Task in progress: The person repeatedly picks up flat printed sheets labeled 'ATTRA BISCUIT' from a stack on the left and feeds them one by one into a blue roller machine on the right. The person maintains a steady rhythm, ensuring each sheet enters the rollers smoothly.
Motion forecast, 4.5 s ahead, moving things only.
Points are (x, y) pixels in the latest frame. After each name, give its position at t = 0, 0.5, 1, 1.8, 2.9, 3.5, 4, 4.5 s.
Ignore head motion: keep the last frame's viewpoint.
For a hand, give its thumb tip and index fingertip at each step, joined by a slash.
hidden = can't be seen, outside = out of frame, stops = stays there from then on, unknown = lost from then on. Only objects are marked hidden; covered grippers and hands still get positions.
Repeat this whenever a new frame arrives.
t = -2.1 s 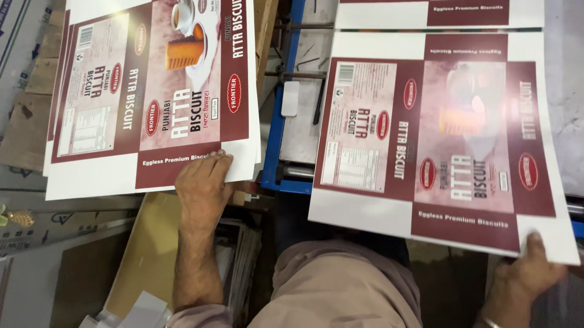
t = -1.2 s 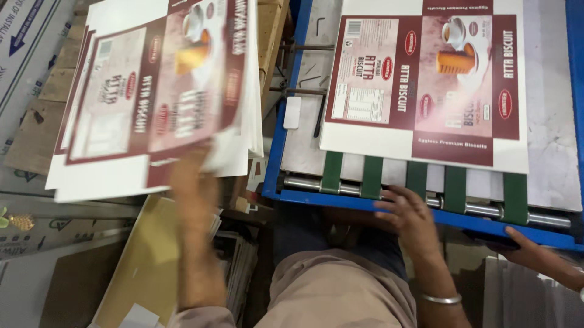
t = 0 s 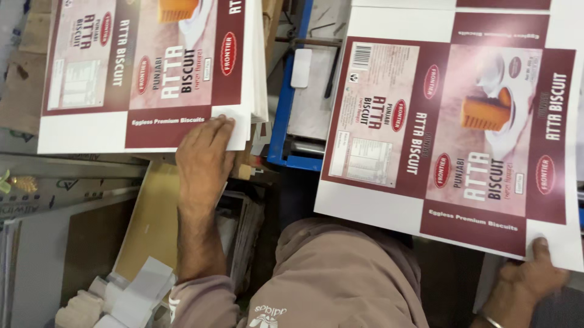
printed biscuit carton sheet: (452, 132) (455, 84) (450, 45) (450, 45) hidden hidden hidden hidden
printed biscuit carton sheet: (146, 50) (146, 50) (127, 61) (379, 82) (445, 80) (417, 85) stops
printed biscuit carton sheet: hidden hidden hidden (137, 58) (142, 67) (205, 97) (33, 89) (127, 71)
printed biscuit carton sheet: hidden hidden hidden hidden hidden hidden (298, 65) (447, 97)
left hand: (227, 148)/(229, 120) (228, 149)/(230, 127) (163, 131)/(165, 113) (266, 166)/(252, 133) (234, 149)/(235, 133) (307, 172)/(307, 165) (5, 116)/outside (203, 120)/(205, 107)
right hand: (544, 239)/(556, 226) (540, 177)/(545, 170) (460, 177)/(453, 169) (500, 161)/(515, 147) (528, 174)/(525, 168) (317, 186)/(314, 162) (408, 148)/(418, 132) (531, 205)/(550, 191)

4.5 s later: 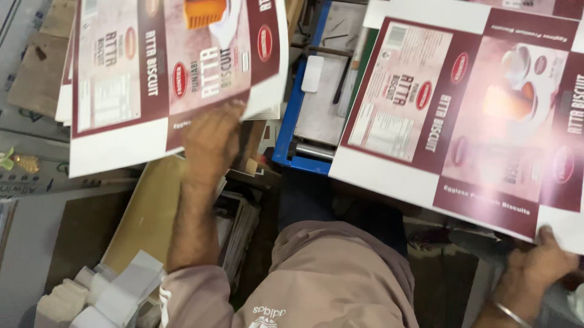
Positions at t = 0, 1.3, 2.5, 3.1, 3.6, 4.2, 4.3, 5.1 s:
printed biscuit carton sheet: (173, 59) (268, 76) (463, 142) (473, 85) (481, 51) (481, 51) hidden hidden
printed biscuit carton sheet: (465, 114) (475, 76) (475, 76) hidden hidden hidden hidden hidden
printed biscuit carton sheet: hidden (182, 43) (182, 43) (182, 43) (225, 62) (444, 82) (467, 92) (471, 108)
left hand: (235, 113)/(240, 101) (347, 171)/(354, 139) (249, 118)/(251, 111) (259, 137)/(256, 120) (283, 150)/(287, 128) (276, 134)/(265, 100) (262, 123)/(259, 95) (260, 134)/(260, 114)
right hand: (544, 227)/(564, 215) (413, 179)/(406, 157) (544, 264)/(558, 251) (527, 184)/(521, 180) (407, 183)/(398, 167) (536, 185)/(555, 176) (557, 199)/(576, 194) (559, 208)/(566, 201)

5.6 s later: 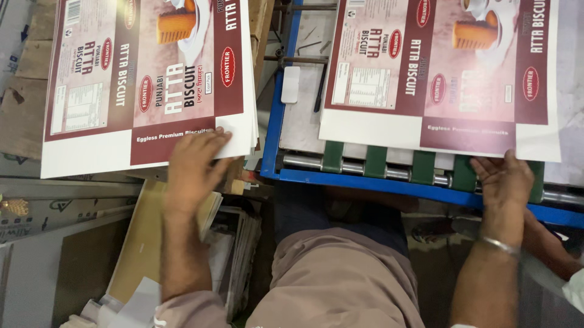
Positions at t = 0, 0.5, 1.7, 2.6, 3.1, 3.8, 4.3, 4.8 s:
printed biscuit carton sheet: (440, 55) (450, 27) hidden hidden hidden hidden hidden hidden
printed biscuit carton sheet: (146, 68) (243, 69) (436, 111) (504, 20) (504, 20) (504, 20) hidden hidden
printed biscuit carton sheet: hidden (84, 78) (84, 78) (151, 58) (339, 66) (430, 118) (444, 74) outside
left hand: (224, 155)/(222, 132) (320, 171)/(320, 142) (227, 144)/(230, 127) (194, 130)/(197, 108) (296, 176)/(285, 136) (226, 143)/(229, 125) (228, 156)/(231, 133) (174, 136)/(174, 113)
right hand: (514, 152)/(502, 151) (359, 168)/(351, 149) (519, 200)/(532, 193) (402, 162)/(395, 152) (442, 144)/(453, 127) (512, 213)/(529, 202) (516, 161)/(521, 159) (427, 163)/(421, 155)

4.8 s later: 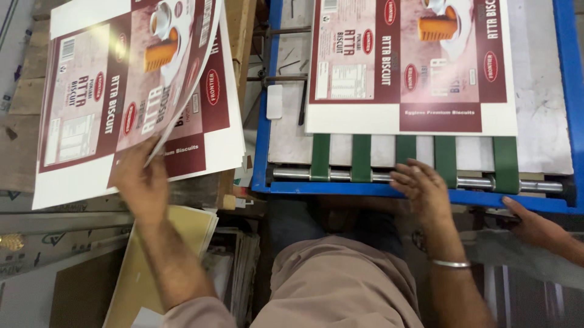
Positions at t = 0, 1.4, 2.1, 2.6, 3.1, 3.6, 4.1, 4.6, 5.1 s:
printed biscuit carton sheet: (128, 91) (416, 113) (414, 60) (414, 60) hidden hidden hidden hidden hidden
printed biscuit carton sheet: hidden (139, 82) (138, 93) (246, 76) (394, 69) (417, 119) (419, 80) (409, 50) (409, 50)
printed biscuit carton sheet: hidden hidden hidden (134, 89) (134, 89) (134, 89) (134, 89) (140, 97) (321, 95)
left hand: (167, 155)/(167, 133) (209, 164)/(215, 141) (188, 171)/(189, 145) (335, 175)/(325, 136) (221, 153)/(215, 125) (219, 160)/(211, 135) (221, 160)/(215, 141) (213, 166)/(214, 138) outside
right hand: (413, 166)/(407, 158) (499, 202)/(515, 188) (415, 173)/(407, 167) (342, 129)/(342, 116) (484, 141)/(499, 132) (500, 206)/(516, 193) (489, 154)/(492, 148) (369, 178)/(358, 165) (451, 156)/(458, 138)

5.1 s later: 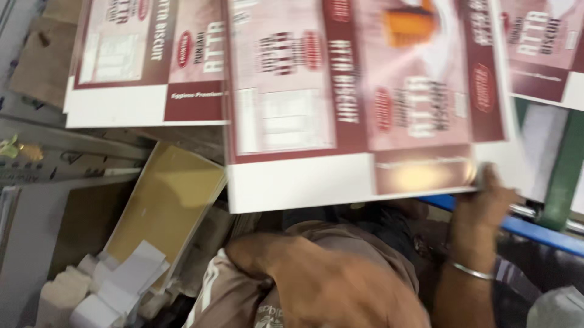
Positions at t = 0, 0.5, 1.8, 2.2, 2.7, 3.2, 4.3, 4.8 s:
printed biscuit carton sheet: (365, 77) (483, 104) (490, 45) (490, 45) (490, 45) hidden hidden hidden
printed biscuit carton sheet: (160, 36) (160, 36) (187, 40) (261, 80) (251, 81) (88, 64) (209, 30) (303, 62)
printed biscuit carton sheet: hidden hidden hidden hidden (360, 129) (445, 76) (478, 21) (519, 29)
left hand: outside outside/(385, 319) (248, 119)/(250, 105) (349, 210)/(355, 162) (307, 151)/(309, 140) (113, 84)/(112, 83) (258, 145)/(262, 124) (360, 178)/(369, 159)
right hand: (487, 165)/(497, 148) (553, 222)/(565, 210) (420, 177)/(412, 163) (375, 213)/(363, 170) (367, 164)/(368, 153) (525, 189)/(547, 179) (506, 117)/(469, 102) (380, 150)/(366, 139)

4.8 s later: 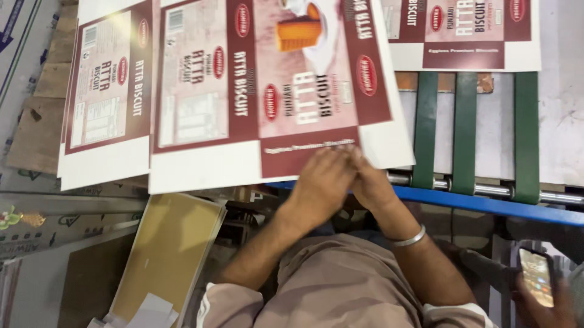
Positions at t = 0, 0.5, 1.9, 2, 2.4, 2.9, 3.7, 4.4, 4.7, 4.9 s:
printed biscuit carton sheet: (269, 77) (437, 57) (426, 28) (426, 28) (426, 28) hidden hidden hidden hidden hidden
printed biscuit carton sheet: (114, 87) (114, 87) (160, 63) (211, 73) (329, 55) (420, 87) (449, 20) (449, 20) (449, 20) hidden
printed biscuit carton sheet: hidden hidden hidden (156, 67) (156, 67) (156, 67) (166, 76) (267, 78) (382, 72) (440, 75)
left hand: (342, 178)/(346, 158) (237, 145)/(236, 116) (227, 130)/(226, 105) (296, 154)/(298, 126) (284, 165)/(275, 135) (239, 141)/(239, 121) (242, 153)/(238, 128) (337, 190)/(334, 157) (274, 160)/(263, 132) (242, 142)/(244, 118)
right hand: (359, 150)/(346, 141) (524, 139)/(544, 137) (405, 151)/(397, 140) (367, 166)/(358, 146) (466, 132)/(477, 117) (528, 188)/(540, 178) (473, 148)/(466, 145) (373, 156)/(372, 139) (495, 146)/(509, 136) (536, 161)/(551, 156)

